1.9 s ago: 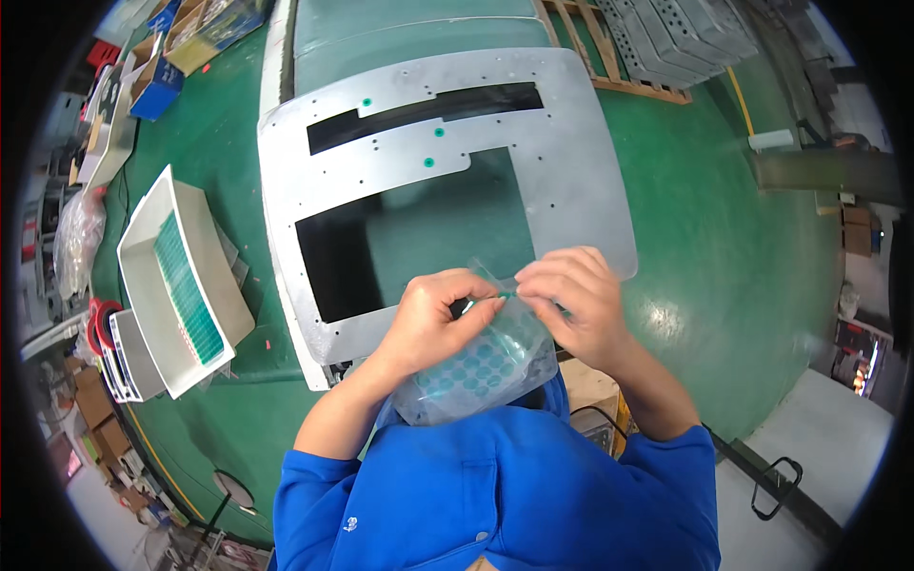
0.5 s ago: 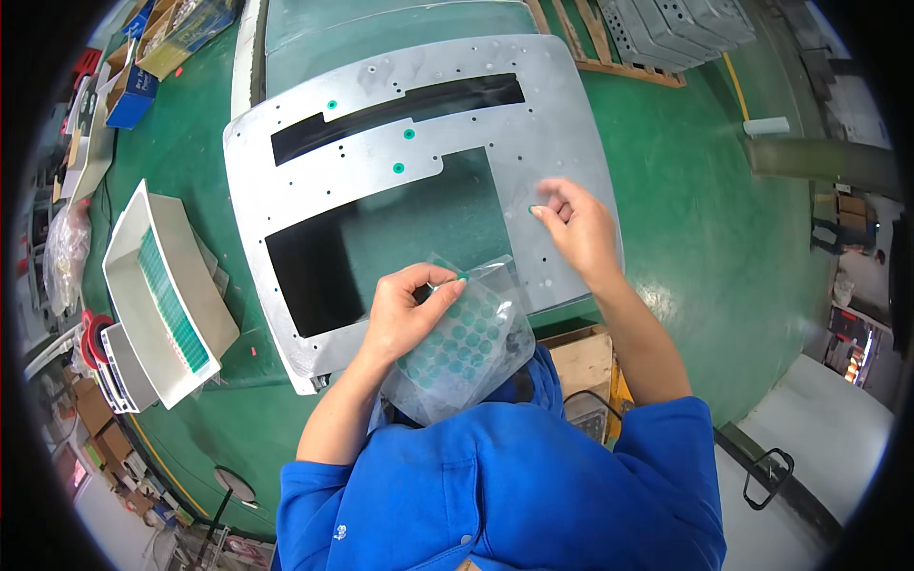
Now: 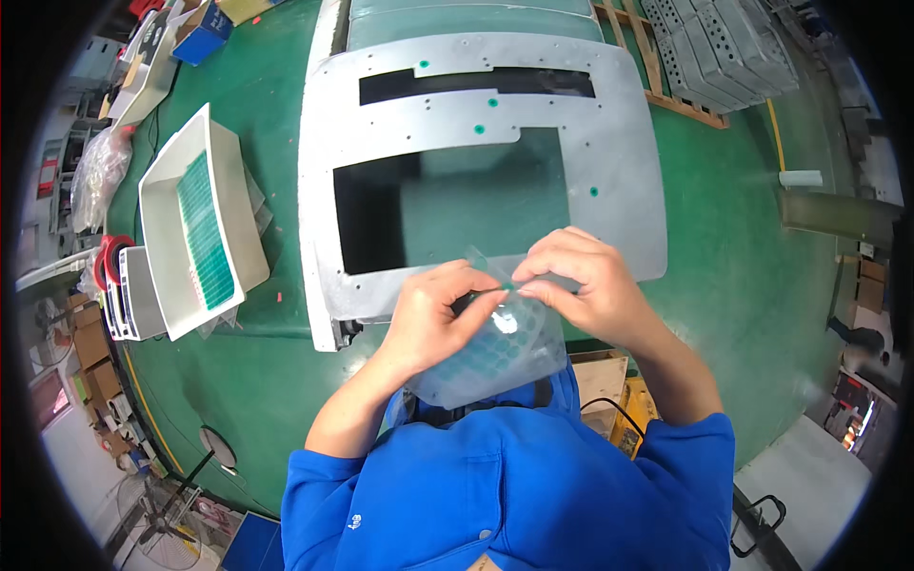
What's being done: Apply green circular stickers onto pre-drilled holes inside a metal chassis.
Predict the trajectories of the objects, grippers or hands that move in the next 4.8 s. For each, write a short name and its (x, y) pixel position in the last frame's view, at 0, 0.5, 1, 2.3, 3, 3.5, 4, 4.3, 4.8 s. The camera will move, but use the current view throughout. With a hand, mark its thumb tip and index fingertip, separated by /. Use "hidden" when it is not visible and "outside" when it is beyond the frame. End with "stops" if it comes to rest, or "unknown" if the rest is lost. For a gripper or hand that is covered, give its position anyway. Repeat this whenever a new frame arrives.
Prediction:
gray metal chassis: (483, 174) (483, 174) (483, 174) (483, 174) (483, 174) (483, 174) (483, 174) (483, 174) (492, 150)
green dot sticker sheet with clear plastic film: (486, 343) (423, 429) (432, 403) (394, 384) (374, 363) (372, 360) (373, 359) (373, 366) (401, 354)
green round sticker: (507, 287) (429, 396) (502, 262) (467, 292) hidden hidden hidden hidden hidden
green round sticker: hidden hidden hidden (387, 363) (341, 222) (346, 211) stops
left hand: (495, 297)/(493, 289) (430, 389)/(429, 381) (427, 366)/(424, 362) (385, 369)/(382, 360) (348, 335)/(351, 331) (350, 332)/(353, 327) (350, 331)/(354, 326) (348, 339)/(351, 333) (372, 339)/(368, 335)
right hand: (533, 291)/(529, 277) (456, 385)/(457, 385) (516, 256)/(516, 254) (412, 356)/(408, 347) (357, 210)/(360, 208) (362, 201)/(366, 199) (363, 204)/(368, 197) (352, 203)/(359, 186) (463, 247)/(502, 254)

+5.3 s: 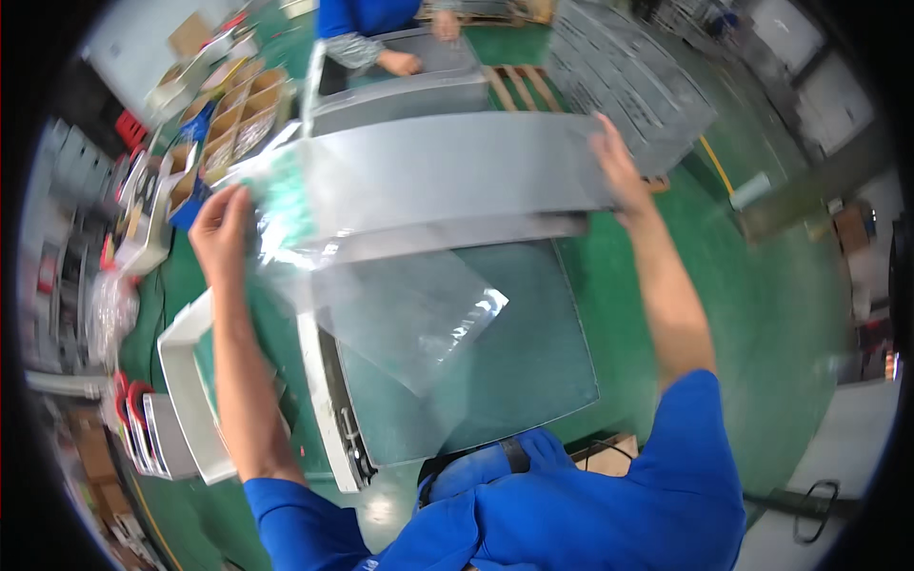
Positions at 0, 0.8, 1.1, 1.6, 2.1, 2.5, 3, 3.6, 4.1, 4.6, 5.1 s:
gray metal chassis: (450, 183) (471, 224) stops
gray metal chassis: hidden outside outside outside (580, 437) (485, 342) (478, 347) stops
green dot sticker sheet with clear plastic film: (307, 221) hidden hidden (524, 268) (212, 469) (405, 487) (491, 407) (484, 394) (475, 406) stops
green round sticker: hidden hidden hidden hidden hidden hidden (480, 369) (495, 310) (502, 281) stops
left hand: (241, 195)/(239, 189) (499, 223)/(487, 197) (492, 214)/(476, 194) (472, 266)/(466, 249) (162, 496)/(155, 484) (351, 456)/(344, 448) (478, 382)/(476, 377) (466, 365)/(464, 367) (459, 383)/(455, 384) stops
right hand: (601, 134)/(593, 118) (543, 567)/(539, 568) outside outside (547, 510)/(570, 486) (481, 455)/(475, 435) (494, 376)/(488, 364) (482, 346)/(482, 342) (508, 281)/(508, 278) stops

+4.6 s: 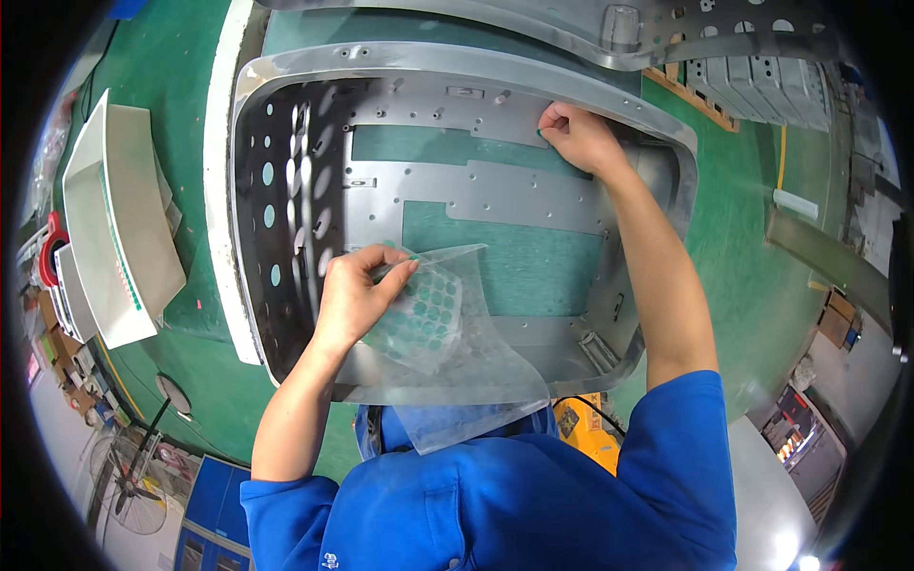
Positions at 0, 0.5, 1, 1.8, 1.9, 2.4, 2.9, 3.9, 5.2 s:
green dot sticker sheet with clear plastic film: (424, 314) (424, 312) (426, 312) (429, 312) (429, 312) (417, 333) (405, 376) (402, 360) (413, 344)
green round sticker: hidden hidden hidden hidden hidden hidden (403, 336) (409, 310) (443, 225)
left hand: (409, 267)/(403, 263) (408, 268)/(403, 264) (412, 268)/(404, 264) (415, 264)/(406, 263) (412, 268)/(406, 263) (397, 287)/(390, 282) (392, 331)/(388, 324) (399, 315)/(390, 315) (400, 299)/(396, 298)
right hand: (545, 134)/(546, 128) (544, 134)/(548, 131) (544, 134)/(546, 130) (558, 146)/(543, 128) (563, 153)/(546, 121) (532, 181)/(534, 151) (429, 340)/(426, 324) (428, 313)/(424, 294) (462, 239)/(463, 233)

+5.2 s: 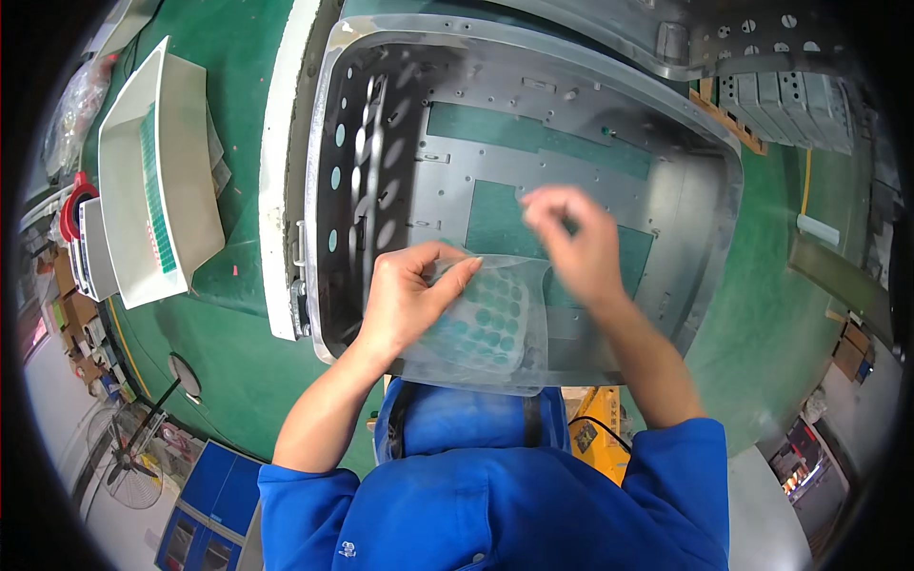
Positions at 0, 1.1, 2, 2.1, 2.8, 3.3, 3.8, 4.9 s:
green dot sticker sheet with clear plastic film: (478, 318) (489, 328) (496, 343) (501, 347) (502, 360) (508, 347) (502, 336) (505, 333)
green round sticker: (521, 201) (541, 164) stops
green round sticker: hidden hidden (497, 301) (508, 318) (516, 324) (515, 311) (555, 194) (551, 192)
left hand: (471, 270)/(465, 270) (482, 287)/(475, 285) (484, 303)/(477, 296) (482, 314)/(478, 308) (488, 319)/(479, 314) (490, 317)/(489, 313) (482, 301)/(468, 310) (487, 299)/(476, 302)
right hand: (534, 219)/(536, 212) (549, 166)/(551, 163) (512, 311)/(510, 295) (525, 315)/(522, 307) (522, 325)/(526, 303) (531, 312)/(528, 301) (561, 196)/(563, 195) (556, 195)/(561, 187)

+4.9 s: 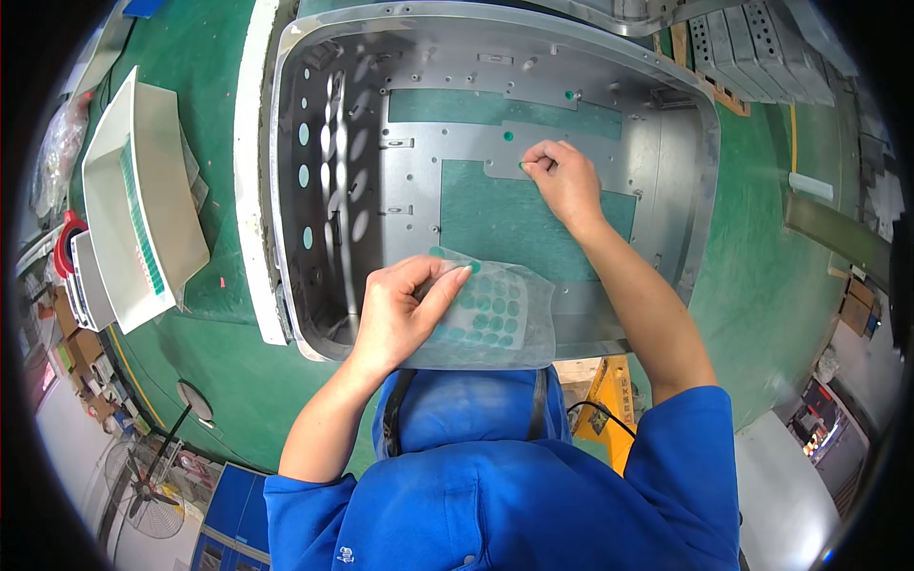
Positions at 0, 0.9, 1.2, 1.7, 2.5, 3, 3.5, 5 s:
green dot sticker sheet with clear plastic film: (486, 310) (397, 462) (392, 448) (411, 428) (420, 415) (422, 418) (433, 429) (472, 415)
green round sticker: hidden (388, 425) (383, 406) (428, 214) (424, 216) (417, 221) (410, 227) (410, 227)
green round sticker: hidden hidden hidden hidden hidden hidden (422, 404) (462, 367)
left hand: (461, 276)/(452, 281) (371, 435)/(370, 432) (372, 420)/(370, 414) (392, 414)/(390, 412) (399, 408)/(397, 402) (399, 407)/(398, 403) (411, 407)/(412, 400) (457, 372)/(456, 371)
right hand: (529, 169)/(533, 160) (398, 439)/(387, 424) (393, 417)/(387, 412) (435, 213)/(435, 209) (429, 218)/(432, 215) (425, 210)/(434, 195) (437, 407)/(429, 398) (484, 376)/(480, 380)

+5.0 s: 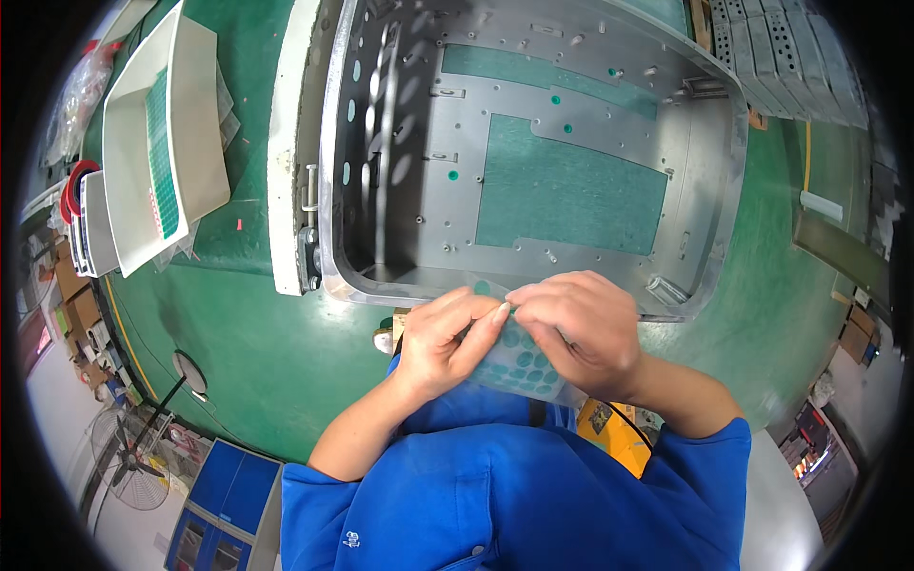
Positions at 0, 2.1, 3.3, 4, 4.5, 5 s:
green dot sticker sheet with clear plastic film: (517, 360) (519, 379) (515, 372) (274, 238) (129, 276) (258, 252)
green round sticker: (510, 305) (542, 251) hidden hidden hidden hidden
left hand: (502, 314)/(501, 311) (498, 373)/(499, 369) (487, 362)/(488, 358) (88, 259)/(123, 226) (85, 315)/(90, 286) (443, 344)/(298, 269)
right hand: (533, 316)/(532, 316) (551, 248)/(551, 245) (544, 247)/(552, 224) (580, 311)/(470, 308) (346, 349)/(323, 315) (318, 309)/(233, 136)

